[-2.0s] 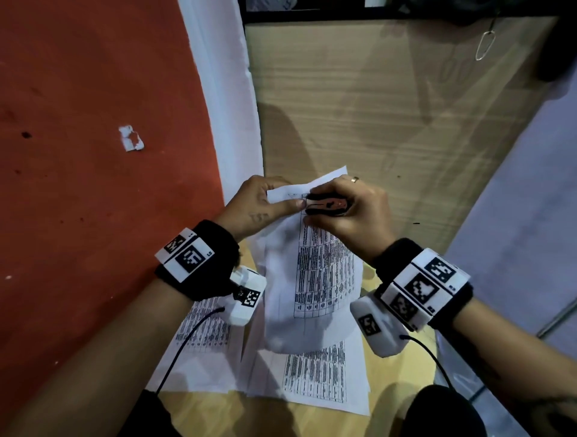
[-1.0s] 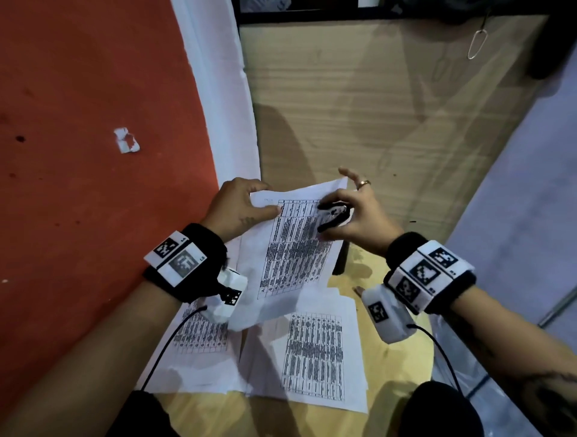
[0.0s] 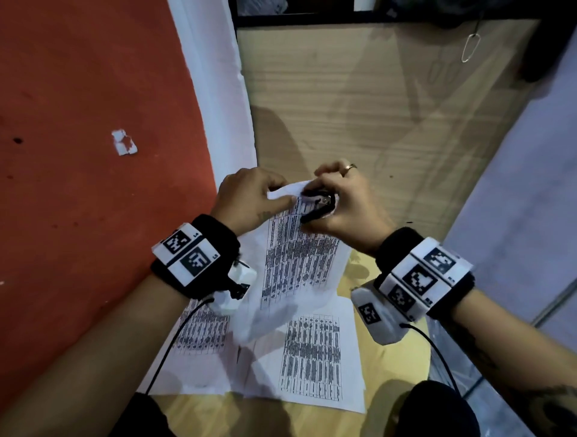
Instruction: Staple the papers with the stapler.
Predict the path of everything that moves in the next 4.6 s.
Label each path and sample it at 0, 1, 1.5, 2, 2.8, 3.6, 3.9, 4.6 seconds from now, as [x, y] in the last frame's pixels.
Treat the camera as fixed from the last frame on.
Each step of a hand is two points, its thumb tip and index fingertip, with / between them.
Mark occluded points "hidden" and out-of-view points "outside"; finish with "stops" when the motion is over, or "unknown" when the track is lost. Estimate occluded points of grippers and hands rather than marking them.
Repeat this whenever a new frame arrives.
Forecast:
black staple remover: [318, 205] [308, 208] [307, 206] [307, 204] [335, 194] [323, 183] stops
set of printed sheets: [296, 257] [300, 266] [294, 264] [284, 262] [293, 251] [290, 268] [299, 263] [292, 255]
left hand: [298, 195]/[291, 198] [305, 202]/[291, 204] [302, 206]/[293, 203] [300, 203]/[293, 200] [294, 196]/[287, 202] [301, 197]/[297, 201] [302, 201]/[301, 203] [310, 205]/[288, 207]
right hand: [301, 227]/[303, 195] [304, 212]/[302, 196] [298, 204]/[303, 196] [294, 204]/[301, 193] [336, 168]/[322, 183] [293, 199]/[313, 182] [292, 203]/[312, 183] [303, 203]/[314, 189]

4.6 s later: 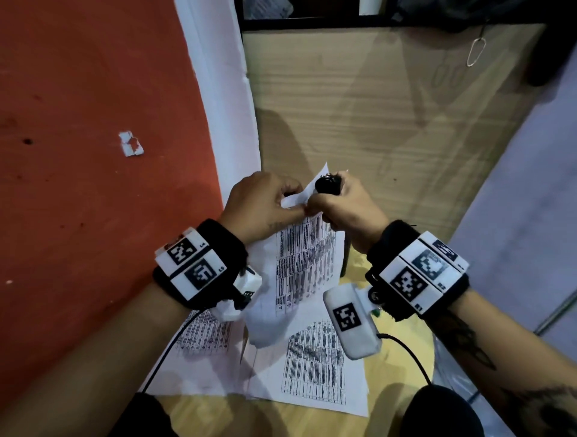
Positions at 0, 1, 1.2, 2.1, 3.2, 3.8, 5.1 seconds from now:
black staple remover: [329, 185] [343, 228] [359, 214] [354, 221] [327, 358] [325, 361] [341, 272]
set of printed sheets: [299, 257] [294, 251] [292, 246] [258, 224] [213, 305] [184, 326] [184, 326]
set of printed sheets: [311, 362] [311, 362] [311, 362] [311, 362] [311, 362] [311, 362] [312, 317]
left hand: [317, 208]/[295, 209] [286, 204]/[279, 201] [284, 203]/[274, 205] [240, 231]/[230, 221] [175, 313]/[160, 307] [282, 308]/[268, 312] [288, 288]/[286, 275]
right hand: [309, 206]/[321, 192] [333, 233]/[340, 221] [330, 227]/[351, 213] [331, 204]/[340, 194] [311, 368]/[326, 367] [315, 367]/[327, 364] [330, 286]/[331, 268]

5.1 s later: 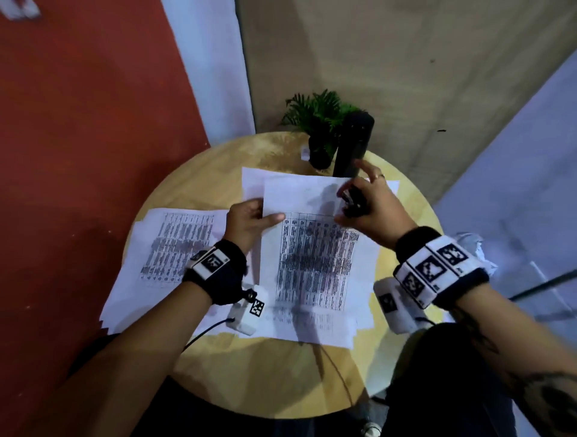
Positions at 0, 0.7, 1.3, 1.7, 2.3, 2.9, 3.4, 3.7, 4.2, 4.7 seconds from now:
black staple remover: [353, 201] [358, 139] outside [391, 31] [321, 26] [307, 44] [319, 38] [345, 8] [322, 50] [342, 75]
set of printed sheets: [313, 252] [316, 199] [314, 189] [296, 215] [317, 233] [300, 230] [306, 229] [306, 209] [282, 202] [269, 202]
left hand: [282, 220]/[279, 204] [305, 133]/[284, 102] [275, 61]/[271, 57] [267, 35]/[260, 53] [288, 18]/[281, 34] [279, 58]/[270, 53] [295, 59]/[282, 52] [287, 21]/[296, 8] [306, 24]/[263, 46] [265, 53]/[249, 57]
right hand: [337, 220]/[340, 196] [338, 174]/[328, 133] outside [327, 95]/outside [308, 72]/outside [306, 68]/[288, 16] [294, 66]/[298, 20] [280, 58]/outside [309, 63]/[326, 45] [327, 94]/[339, 69]

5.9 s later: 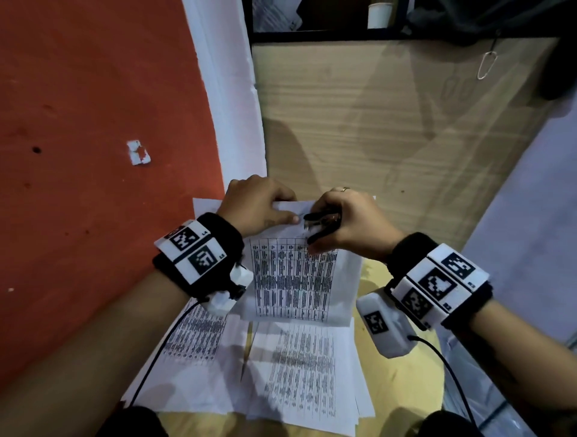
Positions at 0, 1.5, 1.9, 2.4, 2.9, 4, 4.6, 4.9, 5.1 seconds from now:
black staple remover: [323, 223] [321, 221] [330, 210] [328, 219] [337, 269] [317, 279] [331, 359] [331, 363] [334, 365]
set of printed sheets: [293, 268] [296, 306] [303, 290] [295, 286] [256, 292] [237, 308] [213, 335] [192, 367] [192, 367]
left hand: [306, 215]/[296, 209] [310, 224]/[304, 223] [308, 210]/[307, 210] [313, 206]/[294, 210] [290, 223]/[275, 223] [219, 295]/[212, 276] [182, 332]/[162, 321] [214, 314]/[198, 296] [279, 324]/[262, 314]
right hand: [305, 252]/[311, 219] [313, 224]/[314, 216] [307, 223]/[316, 203] [315, 224]/[326, 213] [323, 284]/[329, 260] [302, 289]/[309, 277] [316, 359]/[322, 371] [323, 358]/[328, 370] [325, 354]/[334, 369]

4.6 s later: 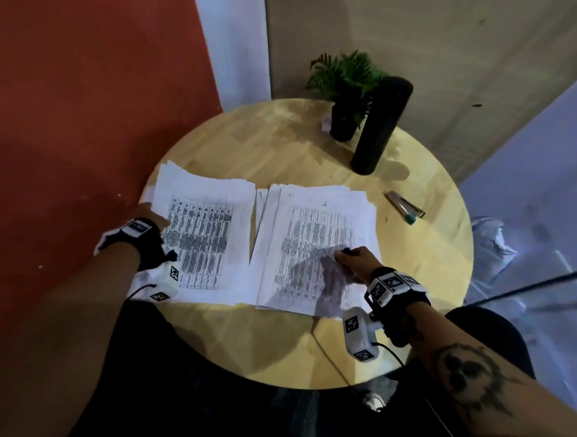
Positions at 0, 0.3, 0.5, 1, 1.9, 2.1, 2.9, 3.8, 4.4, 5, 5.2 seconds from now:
black staple remover: [349, 252] [349, 256] [352, 258] [350, 260] [392, 162] [414, 136] outside hidden outside hidden outside
set of printed sheets: [200, 239] [164, 298] stops
set of printed sheets: [311, 252] [311, 252] [311, 252] [321, 254] [330, 198] [357, 195] hidden hidden hidden hidden hidden
left hand: [172, 222]/[147, 209] [207, 202]/[185, 181] [287, 213]/[266, 201] [294, 217]/[281, 215] [291, 171]/[273, 166] [301, 123]/[238, 42] outside unknown
right hand: [331, 252]/[338, 265] [338, 250]/[344, 264] [341, 246]/[352, 263] [341, 246]/[356, 264] [373, 185]/[368, 145] [388, 174]/[378, 124] outside unknown

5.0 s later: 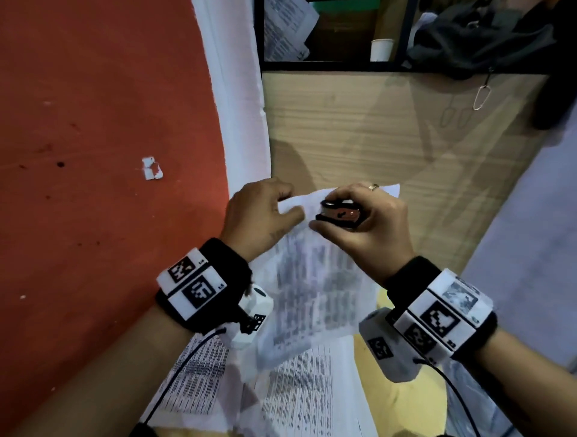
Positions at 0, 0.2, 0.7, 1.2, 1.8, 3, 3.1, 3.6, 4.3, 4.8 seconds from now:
black staple remover: [341, 214] [357, 224] [329, 237] [326, 234] [326, 228] [320, 230] [322, 229] [333, 216] [343, 271] [338, 334]
set of printed sheets: [311, 284] [285, 272] [281, 283] [294, 276] [306, 330] [298, 325] [302, 325] [301, 318] [255, 305] [201, 350]
left hand: [307, 205]/[295, 212] [286, 218]/[282, 221] [282, 221]/[280, 219] [307, 224]/[305, 221] [316, 227]/[307, 227] [312, 233]/[302, 232] [308, 231]/[303, 231] [313, 219]/[310, 219] [267, 244]/[255, 244] [225, 292]/[225, 288]
right hand: [312, 221]/[327, 206] [331, 230]/[343, 216] [319, 259]/[315, 228] [307, 263]/[307, 229] [317, 244]/[307, 210] [314, 239]/[303, 218] [312, 239]/[306, 220] [308, 231]/[313, 205] [328, 280]/[335, 270] [326, 344]/[333, 337]

